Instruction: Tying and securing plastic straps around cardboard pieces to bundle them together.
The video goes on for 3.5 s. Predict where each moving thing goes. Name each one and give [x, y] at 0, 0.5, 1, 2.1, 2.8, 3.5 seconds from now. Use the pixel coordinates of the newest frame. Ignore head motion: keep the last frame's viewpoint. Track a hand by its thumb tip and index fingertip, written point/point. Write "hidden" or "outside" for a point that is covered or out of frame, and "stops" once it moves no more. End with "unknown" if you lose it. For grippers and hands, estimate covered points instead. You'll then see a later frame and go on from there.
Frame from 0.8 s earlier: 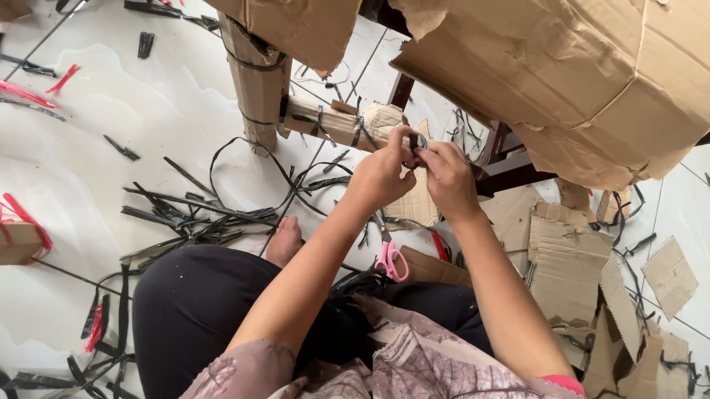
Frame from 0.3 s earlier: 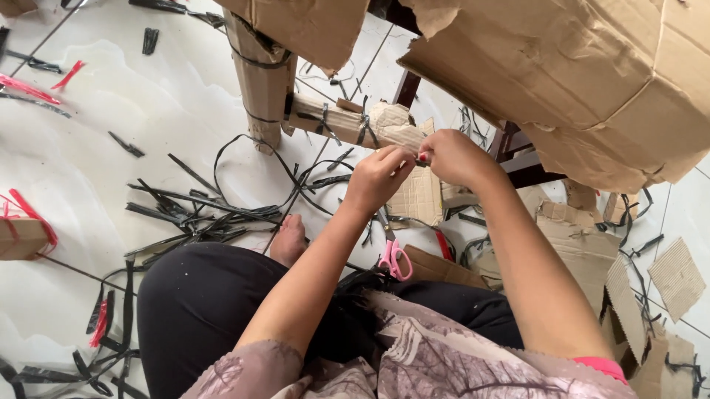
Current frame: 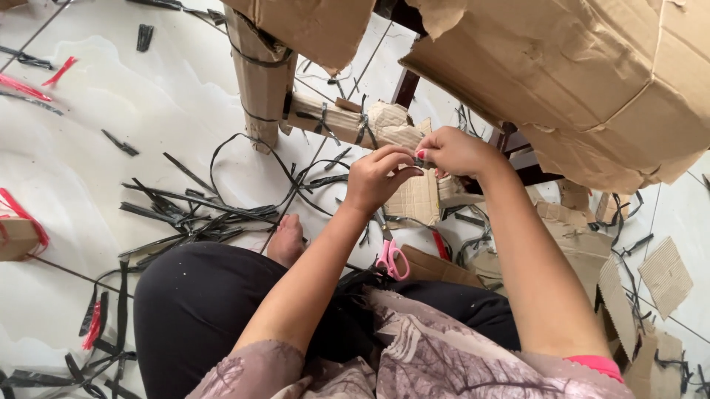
black plastic strap: [422, 163] [400, 148] [407, 159] [415, 146] [420, 135] [411, 137]
left hand: [421, 164]/[410, 166] [404, 161]/[400, 161] [405, 172]/[396, 170] [403, 166]/[410, 176] [405, 150]/[413, 159] [409, 141]/[406, 106]
right hand: [422, 154]/[417, 161] [398, 148]/[398, 140] [424, 119]/[409, 114] [413, 127]/[421, 127] [428, 132]/[431, 134] [415, 136]/[413, 138]

